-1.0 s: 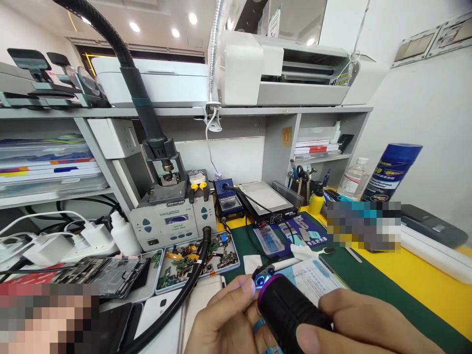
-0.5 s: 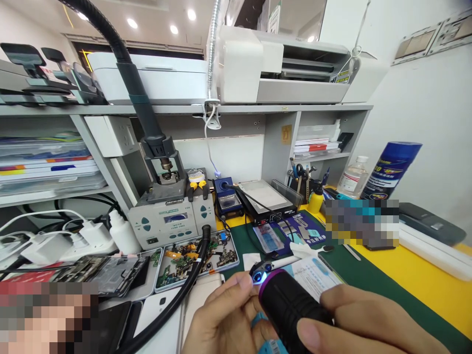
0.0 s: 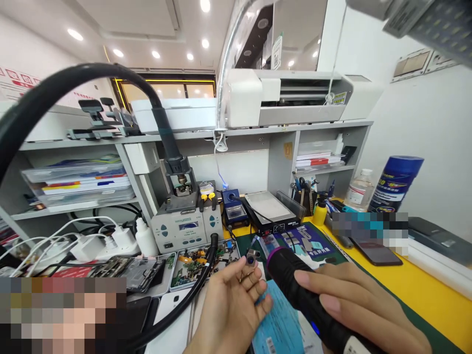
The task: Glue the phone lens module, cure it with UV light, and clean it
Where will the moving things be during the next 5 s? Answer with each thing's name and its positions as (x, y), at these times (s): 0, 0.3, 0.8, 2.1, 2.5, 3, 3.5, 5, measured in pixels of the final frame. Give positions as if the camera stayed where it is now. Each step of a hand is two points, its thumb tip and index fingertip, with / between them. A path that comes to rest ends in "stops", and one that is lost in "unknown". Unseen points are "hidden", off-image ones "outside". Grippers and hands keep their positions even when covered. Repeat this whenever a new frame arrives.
black UV flashlight: (324, 313) (341, 310) (322, 292) (349, 240) (352, 240) (343, 231) (341, 232) (354, 229)
small phone lens module: (253, 256) (266, 243) (267, 246) (268, 249) (267, 249) (266, 250) (267, 250) (272, 251)
left hand: (248, 257)/(255, 266) (260, 244)/(267, 250) (260, 250)/(268, 253) (260, 251)/(266, 255) (259, 249)/(266, 256) (259, 250)/(265, 258) (260, 252)/(266, 259) (265, 253)/(271, 260)
right hand: outside/(323, 303) outside/(330, 292) (325, 312)/(321, 289) (324, 233)/(320, 230) (326, 235)/(321, 231) (319, 221)/(314, 225) (317, 221)/(308, 224) (334, 216)/(320, 222)

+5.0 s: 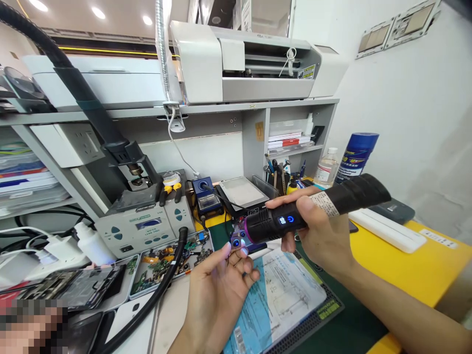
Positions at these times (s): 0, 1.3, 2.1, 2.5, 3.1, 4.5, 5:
black UV flashlight: (316, 208) (329, 212) (290, 209) (284, 213) (285, 213) (282, 214) (279, 213)
small phone lens module: (239, 240) (248, 250) (262, 272) stops
left hand: (232, 242)/(237, 250) (245, 262)/(245, 250) (269, 275)/(260, 268) (265, 281)/(259, 273) (263, 280)/(257, 273) stops
right hand: (296, 197)/(284, 204) (304, 201)/(294, 207) (277, 187)/(273, 208) (267, 197)/(267, 216) stops

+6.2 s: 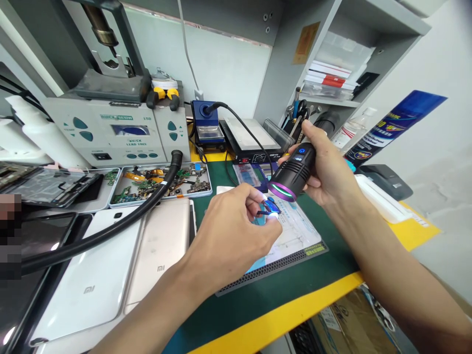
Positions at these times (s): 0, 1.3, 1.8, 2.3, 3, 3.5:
black UV flashlight: (304, 158) (326, 145) (340, 141) (341, 141) (365, 132) (360, 136)
small phone lens module: (269, 206) (270, 206) (270, 207) (270, 208) (260, 191) (249, 181)
left hand: (273, 217)/(264, 209) (274, 213)/(264, 208) (278, 215)/(266, 208) (279, 215)/(266, 208) (268, 200)/(255, 192) (257, 189)/(243, 179)
right hand: (303, 121)/(287, 147) (320, 115)/(299, 149) (330, 111)/(304, 148) (330, 116)/(304, 149) (334, 113)/(323, 148) (332, 120)/(311, 150)

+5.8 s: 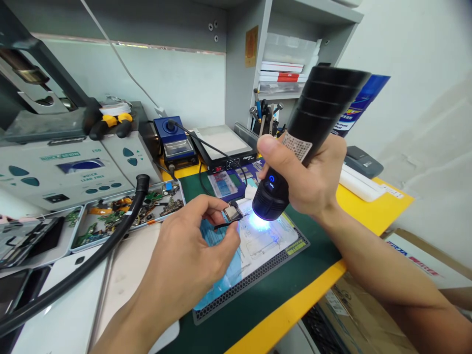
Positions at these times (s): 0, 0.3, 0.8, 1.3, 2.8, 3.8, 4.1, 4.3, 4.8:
black UV flashlight: hidden (303, 141) (307, 137) hidden (313, 144) (346, 126) (342, 128) (344, 129) (374, 119)
small phone lens module: (232, 212) (236, 217) (244, 227) (239, 229) (244, 223) (245, 217) (246, 217) (246, 216) (243, 213)
left hand: (239, 222)/(228, 215) (242, 228)/(233, 218) (244, 237)/(240, 229) (236, 237)/(234, 230) (240, 230)/(238, 226) (231, 225)/(237, 211) (230, 223)/(241, 208) (231, 220)/(244, 207) (232, 223)/(239, 213)

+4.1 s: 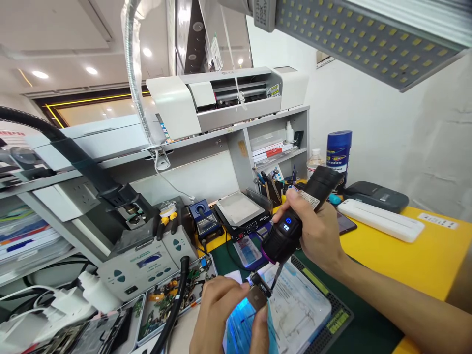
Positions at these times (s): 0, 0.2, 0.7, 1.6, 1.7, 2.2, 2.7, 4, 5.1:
black UV flashlight: (302, 212) (303, 213) (310, 213) (292, 217) (292, 218) (289, 221) (295, 215) (301, 218) (299, 213)
small phone lens module: (257, 293) (257, 292) (259, 288) (263, 289) (263, 289) (266, 294) (263, 291) (267, 288) (245, 278)
left hand: (249, 300)/(250, 287) (249, 297)/(251, 287) (253, 298)/(256, 288) (265, 296)/(257, 297) (266, 297)/(259, 297) (268, 300)/(263, 303) (258, 303)/(257, 293) (250, 298)/(263, 303) (244, 286)/(239, 285)
right hand: (288, 192)/(280, 210) (288, 192)/(280, 211) (298, 183)/(289, 207) (281, 189)/(277, 212) (281, 190)/(277, 213) (273, 196)/(271, 219) (281, 191)/(279, 211) (289, 188)/(286, 211) (290, 185)/(284, 206)

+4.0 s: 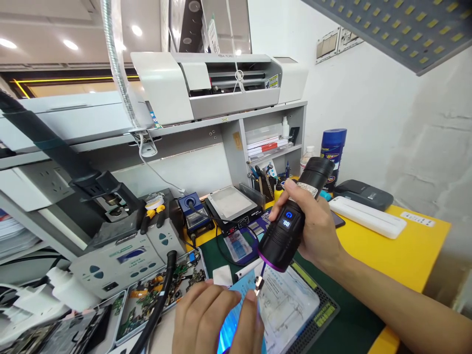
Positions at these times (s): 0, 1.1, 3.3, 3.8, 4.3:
small phone lens module: (258, 284) (235, 275) (244, 274) (244, 277) (233, 281)
left hand: (239, 295)/(253, 301) (233, 283)/(228, 282) (236, 297)/(245, 284) (237, 300)/(245, 287) (229, 290)/(225, 285)

